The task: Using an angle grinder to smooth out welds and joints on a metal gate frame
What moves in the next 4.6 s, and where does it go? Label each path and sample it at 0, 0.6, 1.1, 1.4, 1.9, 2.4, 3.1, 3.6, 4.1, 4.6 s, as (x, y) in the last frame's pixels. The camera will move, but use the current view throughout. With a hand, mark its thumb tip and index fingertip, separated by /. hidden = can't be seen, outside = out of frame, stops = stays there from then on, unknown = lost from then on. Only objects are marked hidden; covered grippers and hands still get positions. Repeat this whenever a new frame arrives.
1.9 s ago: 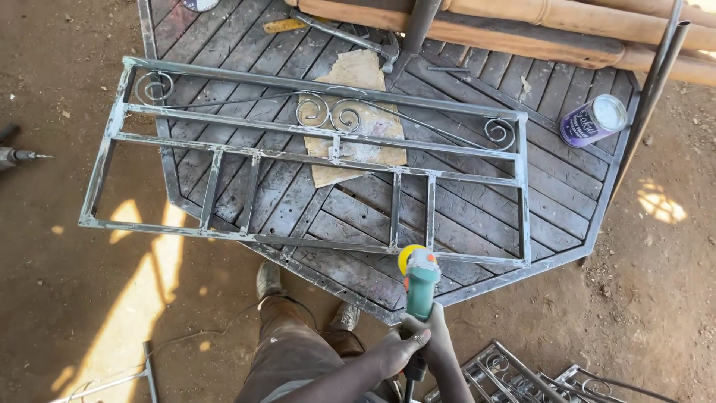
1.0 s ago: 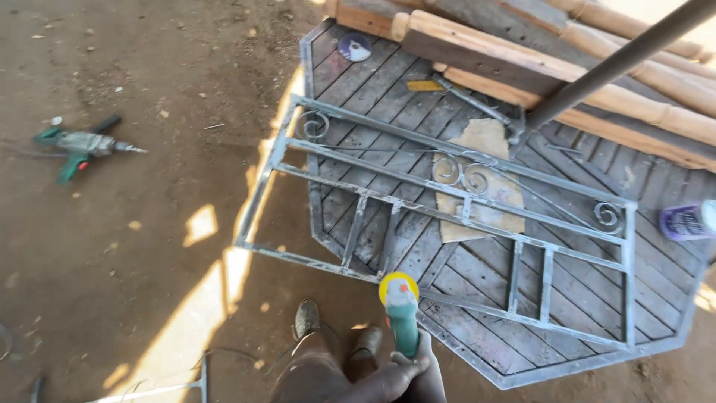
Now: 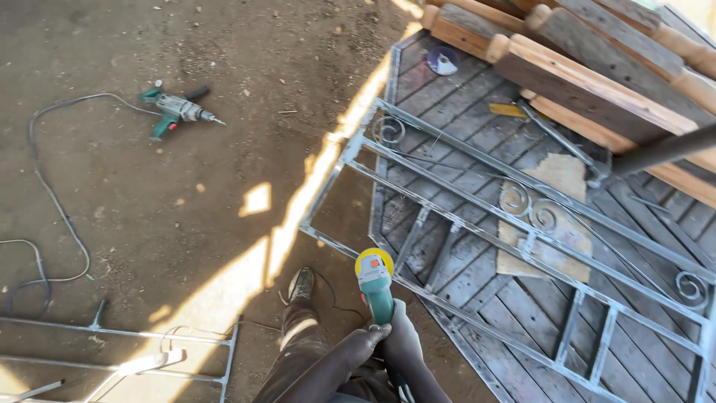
green angle grinder with yellow disc: (378, 294) (318, 251) (309, 252) (309, 252) (433, 327) (458, 363) (460, 369) (474, 382) (485, 379) (477, 384)
metal gate frame with scrollwork: (521, 254) (521, 254) (521, 254) (521, 254) (522, 256) (532, 267) (560, 263) (564, 264) stops
left hand: (390, 324)/(393, 340) (327, 276)/(324, 305) unknown
right hand: (374, 327)/(387, 310) (312, 282)/(326, 275) (307, 280)/(321, 275) (309, 280)/(321, 274) (406, 346)/(422, 349) (435, 389)/(452, 388) (440, 393)/(459, 393) (452, 400)/outside (463, 400)/(483, 401) outside

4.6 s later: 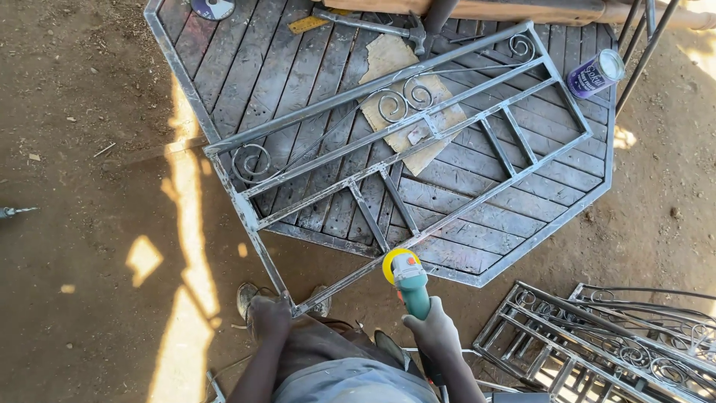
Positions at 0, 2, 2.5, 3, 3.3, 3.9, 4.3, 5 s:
green angle grinder with yellow disc: (412, 289) (403, 278) (374, 209) (299, 237) (367, 204) (289, 249) (279, 236) (254, 191)
metal gate frame with scrollwork: (433, 138) (429, 141) (429, 141) (427, 143) (427, 142) (417, 145) (413, 148) (408, 152)
left hand: (286, 290)/(278, 306) (424, 298)/(409, 313) (392, 257)/(381, 268) (288, 289)/(276, 289) (291, 293)/(283, 291) (287, 300)/(284, 304) stops
right hand: (404, 318)/(422, 315) (414, 297)/(418, 308) (360, 235)/(385, 226) (307, 267)/(321, 246) (356, 235)/(379, 224) (301, 280)/(310, 256) (288, 265)/(299, 242) (270, 217)/(272, 189)

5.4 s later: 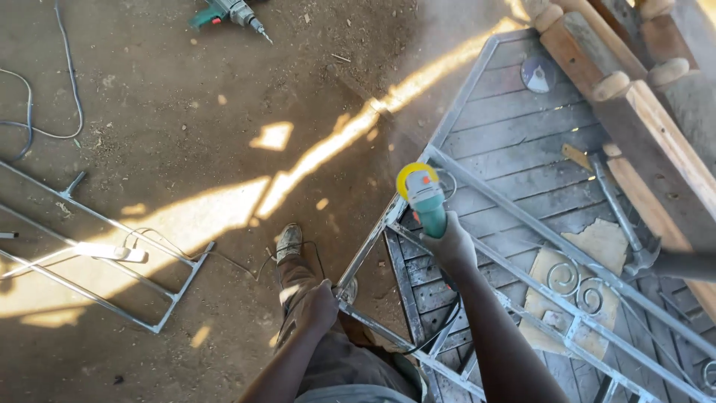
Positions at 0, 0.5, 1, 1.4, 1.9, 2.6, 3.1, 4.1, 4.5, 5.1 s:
green angle grinder with yellow disc: (427, 206) (433, 211) (432, 216) (424, 218) (425, 237) (426, 209) (431, 202) (523, 285) (468, 288) (514, 313)
metal gate frame with scrollwork: (565, 341) (568, 348) (571, 347) (568, 350) (568, 352) (568, 345) (569, 343) (575, 339) (549, 327) (552, 313)
left hand: (333, 294)/(333, 299) (330, 300)/(332, 295) (334, 293)/(332, 290) (333, 293)/(331, 287) (335, 288)/(331, 291) (336, 287)/(333, 293) (336, 289)/(332, 295) (339, 287)/(328, 284) (313, 252)/(304, 250) (333, 201)/(338, 192)
right hand: (422, 236)/(441, 222) (428, 243)/(442, 233) (428, 249)/(441, 236) (423, 254)/(433, 235) (425, 271)/(437, 252) (414, 239)/(422, 234) (419, 228)/(435, 222) (498, 307)/(517, 311) (453, 319)/(469, 316) (484, 318)/(499, 332)

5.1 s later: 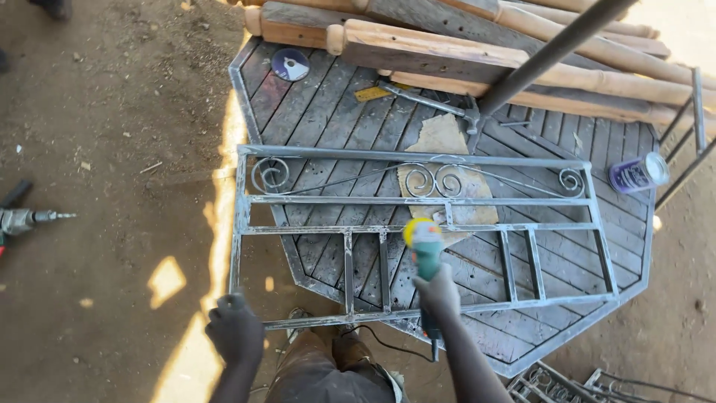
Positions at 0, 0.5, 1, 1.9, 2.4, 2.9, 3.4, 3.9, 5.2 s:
green angle grinder with yellow disc: (426, 254) (406, 252) (522, 253) (537, 250) (475, 244) (569, 275) (556, 269) (617, 284) (605, 285)
metal gate frame with scrollwork: (447, 227) (448, 228) (449, 227) (443, 225) (427, 222) (428, 223) (436, 220) stops
left hand: (242, 312)/(238, 301) (318, 335)/(315, 309) (384, 303)/(372, 304) (384, 294)/(371, 292) (353, 270)/(338, 266) (354, 271)/(341, 262) (439, 310)/(431, 304) (438, 312)/(432, 304) (449, 316)/(432, 302)
right hand: (413, 279)/(431, 275) (398, 279)/(413, 274) (502, 273)/(520, 274) (522, 273)/(537, 272) (475, 277)/(486, 263) (550, 289)/(566, 292) (549, 296)/(558, 288) (598, 299)/(609, 300) (594, 308)/(602, 304)

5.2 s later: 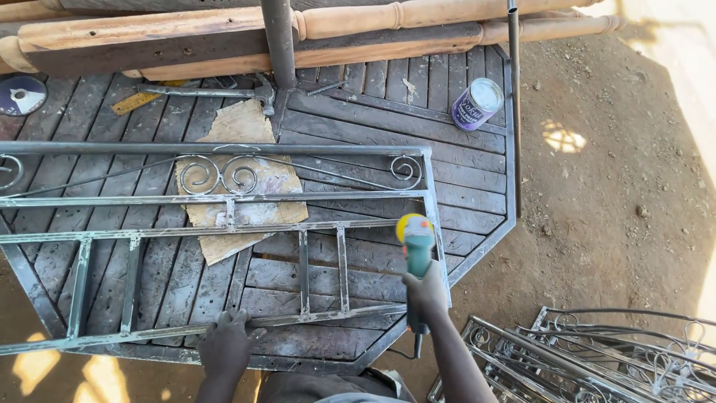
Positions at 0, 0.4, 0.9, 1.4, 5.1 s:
green angle grinder with yellow disc: (418, 251) (447, 282) (443, 233) (431, 220) (450, 220)
metal gate frame with scrollwork: (229, 229) (227, 268) (225, 271) (226, 271) hidden
left hand: (264, 333)/(248, 322) (260, 373)/(243, 366) (257, 380)/(238, 376) (259, 380)/(240, 378) unknown
right hand: (406, 282)/(421, 272) (426, 303)/(439, 302) (421, 246)/(438, 249) (412, 232)/(429, 236) (430, 237)/(454, 237)

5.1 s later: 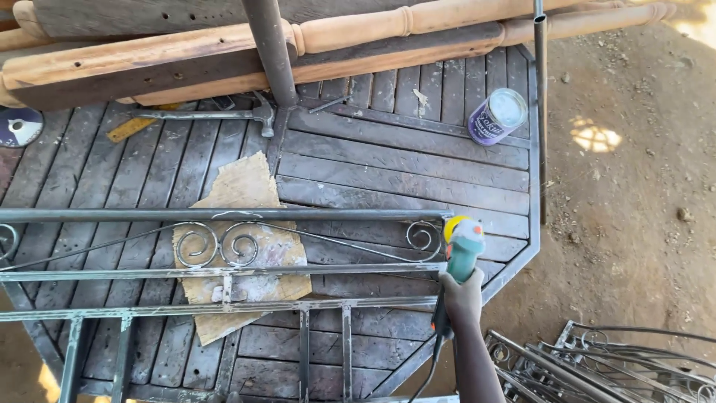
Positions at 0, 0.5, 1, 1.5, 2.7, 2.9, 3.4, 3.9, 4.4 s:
green angle grinder with yellow disc: (463, 253) (453, 253) (432, 317) (428, 333) (379, 338) (364, 339) (364, 334) (361, 332) (366, 330)
metal gate frame with scrollwork: hidden (223, 306) (222, 305) (222, 303) (220, 310) (213, 319) (210, 320) (221, 309) (213, 317)
right hand: (441, 274)/(468, 270) (436, 276)/(457, 264) (417, 356)/(442, 333) (413, 369)/(433, 354) (374, 379)/(394, 364) (354, 378)/(376, 360) (349, 374)/(374, 352) (349, 365)/(375, 348) (354, 364)/(380, 349)

